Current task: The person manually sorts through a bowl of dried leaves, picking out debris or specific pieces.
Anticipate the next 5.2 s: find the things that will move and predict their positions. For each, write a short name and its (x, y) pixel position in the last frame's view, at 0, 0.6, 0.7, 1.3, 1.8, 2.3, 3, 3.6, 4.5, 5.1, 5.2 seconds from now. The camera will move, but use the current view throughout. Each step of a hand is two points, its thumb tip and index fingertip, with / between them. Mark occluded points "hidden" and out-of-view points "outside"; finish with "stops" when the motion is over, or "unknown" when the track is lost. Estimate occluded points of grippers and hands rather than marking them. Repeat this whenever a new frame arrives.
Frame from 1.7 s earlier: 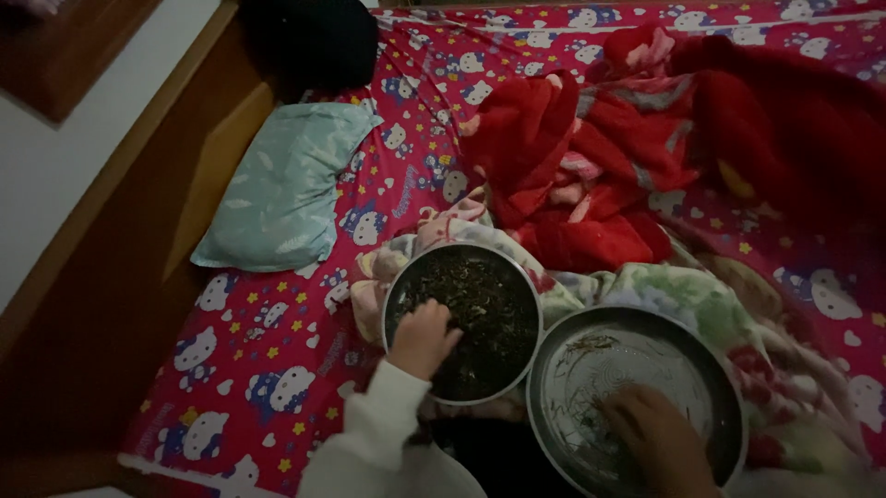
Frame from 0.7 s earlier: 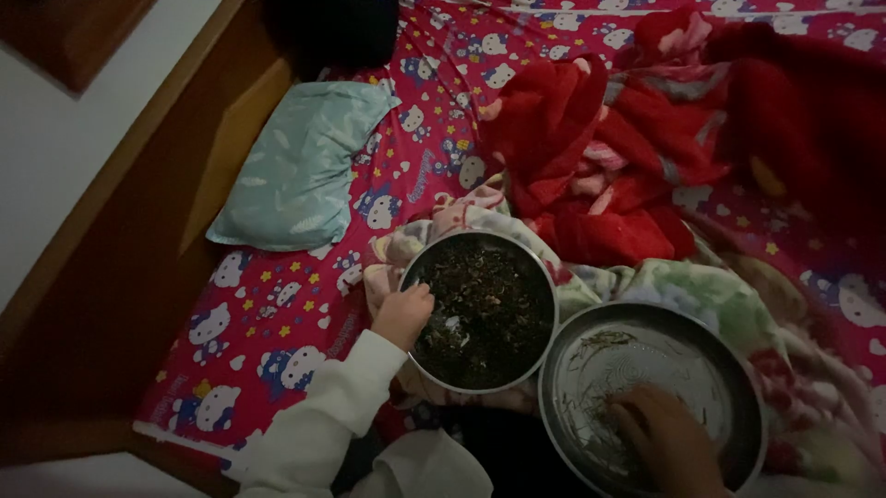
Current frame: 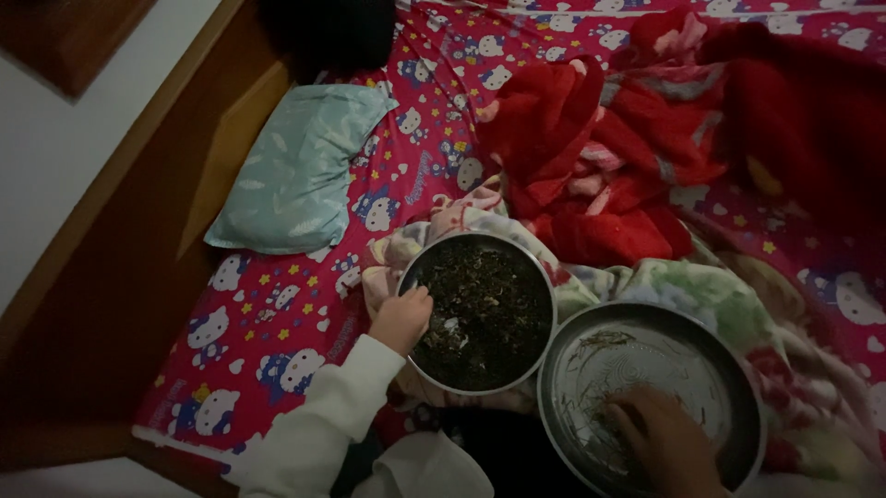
left hand: (422, 313)/(422, 312) (475, 333)/(470, 334) (510, 372)/(507, 372) (580, 427)/(579, 411) (456, 326)/(448, 327) (441, 324)/(434, 331) (442, 326)/(438, 326) (458, 328)/(451, 324) (472, 330)/(474, 323) (484, 326)/(483, 320) (491, 332)/(493, 329)
right hand: (614, 408)/(611, 401) (603, 411)/(606, 402) (601, 415)/(602, 406) (592, 424)/(589, 416) (617, 412)/(619, 411) (613, 410)/(615, 405) (612, 412)/(613, 406) (607, 412)/(611, 403) stops

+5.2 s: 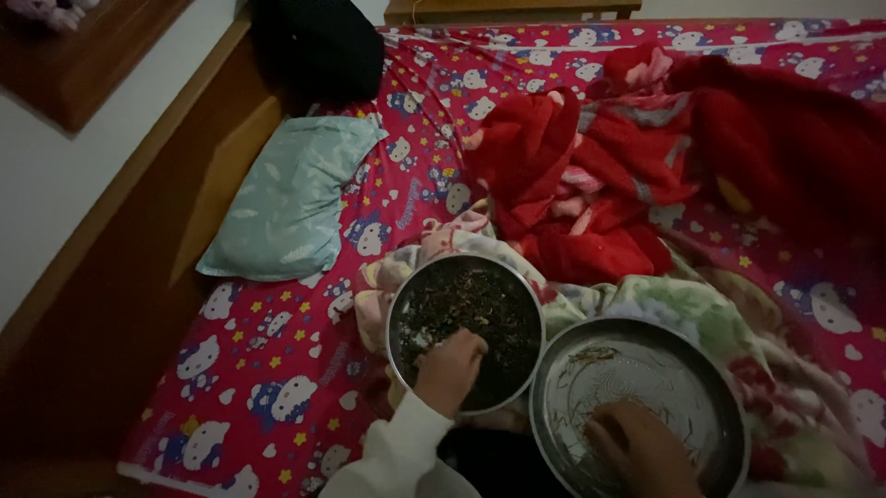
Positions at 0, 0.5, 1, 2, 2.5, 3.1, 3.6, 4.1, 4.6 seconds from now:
small dried leaf piece: (483, 346) (576, 415) (572, 419) hidden hidden hidden hidden hidden hidden
left hand: (479, 354)/(481, 351) (568, 428)/(571, 419) (561, 422)/(559, 416) (476, 345)/(471, 324) (498, 362)/(493, 350) (475, 353)/(472, 348) (488, 365)/(492, 360) (489, 364)/(494, 354) (516, 399)/(525, 388)
right hand: (594, 428)/(596, 416) (576, 434)/(576, 427) (584, 430)/(583, 420) (595, 429)/(597, 419) (594, 427)/(595, 420) (593, 430)/(592, 420) (593, 431)/(596, 424) (595, 432)/(597, 419) (585, 433)/(588, 426)

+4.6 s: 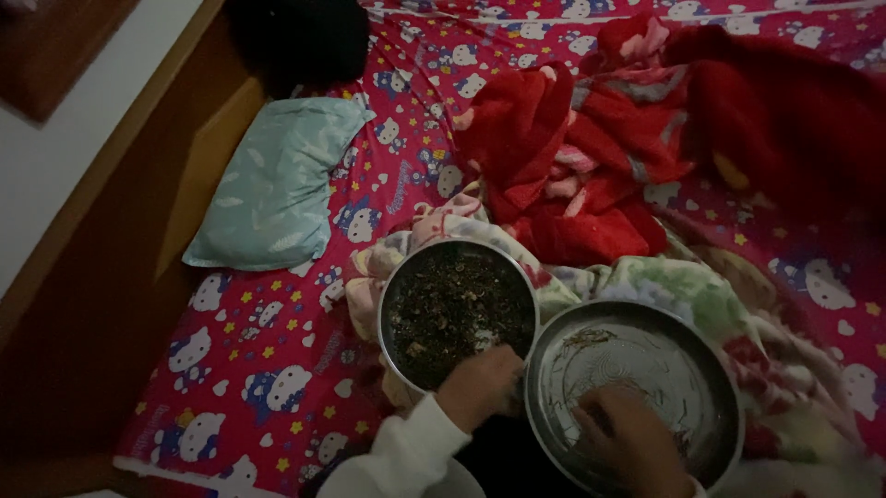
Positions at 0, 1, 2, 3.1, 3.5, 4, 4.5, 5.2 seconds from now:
left hand: (511, 384)/(520, 373) (498, 377)/(490, 361) (455, 351)/(449, 335) (457, 346)/(437, 337) (454, 314)/(444, 306) (439, 326)/(428, 322) (412, 342)/(402, 342) (413, 347)/(416, 341)

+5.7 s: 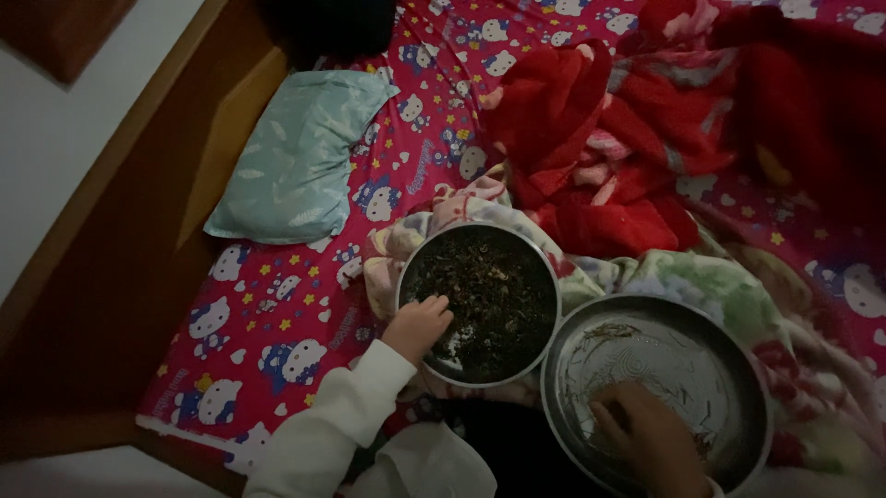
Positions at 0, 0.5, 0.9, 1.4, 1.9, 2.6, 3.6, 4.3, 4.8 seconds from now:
left hand: (435, 324)/(439, 318) (435, 328)/(436, 322) (434, 332)/(442, 312) (481, 334)/(483, 326) (581, 410)/(594, 388) (466, 333)/(465, 329) (449, 318)/(441, 317) (445, 313)/(438, 317) (464, 318)/(457, 316)

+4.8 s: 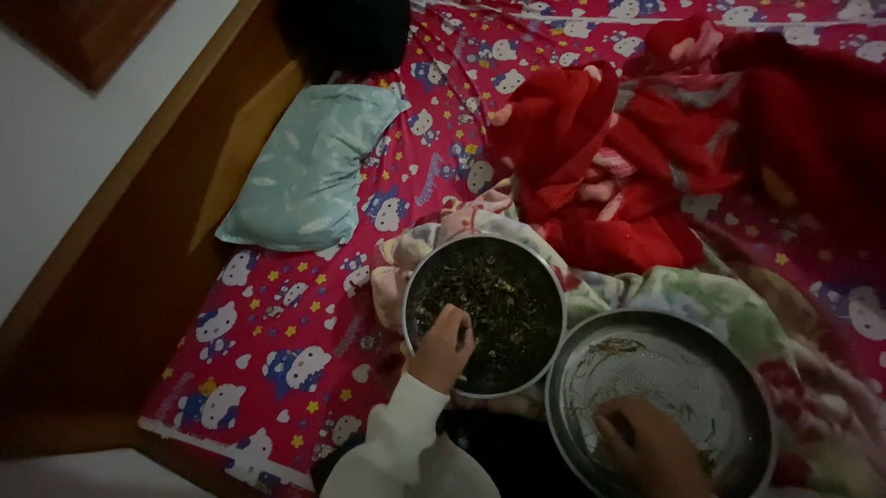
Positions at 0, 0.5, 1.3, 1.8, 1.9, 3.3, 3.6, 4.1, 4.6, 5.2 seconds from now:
dried leaf stem: hidden hidden (496, 334) (502, 335) (511, 338) (579, 385) (593, 401) (594, 402) (597, 402) hidden
left hand: (470, 329)/(463, 326) (480, 336)/(474, 336) (493, 341)/(494, 337) (501, 338)/(498, 332) (506, 336)/(507, 332) (568, 375)/(566, 375) (590, 400)/(583, 398) (591, 401)/(588, 396) (595, 404)/(588, 400) (563, 370)/(558, 366)
right hand: (602, 424)/(601, 414) (598, 418)/(602, 414) (595, 413)/(598, 410) (597, 415)/(603, 411) (597, 419)/(604, 416) (595, 416)/(602, 410) (595, 411)/(598, 398) (598, 410)/(600, 398) stops

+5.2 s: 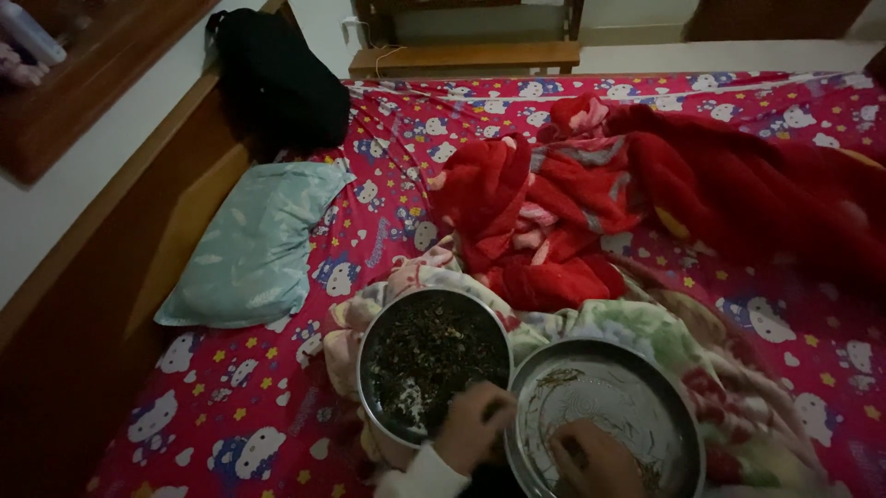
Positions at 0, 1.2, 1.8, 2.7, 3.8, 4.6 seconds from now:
left hand: (512, 408)/(508, 405) (438, 356)/(438, 348) (459, 381)/(450, 366) (456, 378)/(449, 361) (458, 375)/(461, 361) (475, 375)/(472, 356)

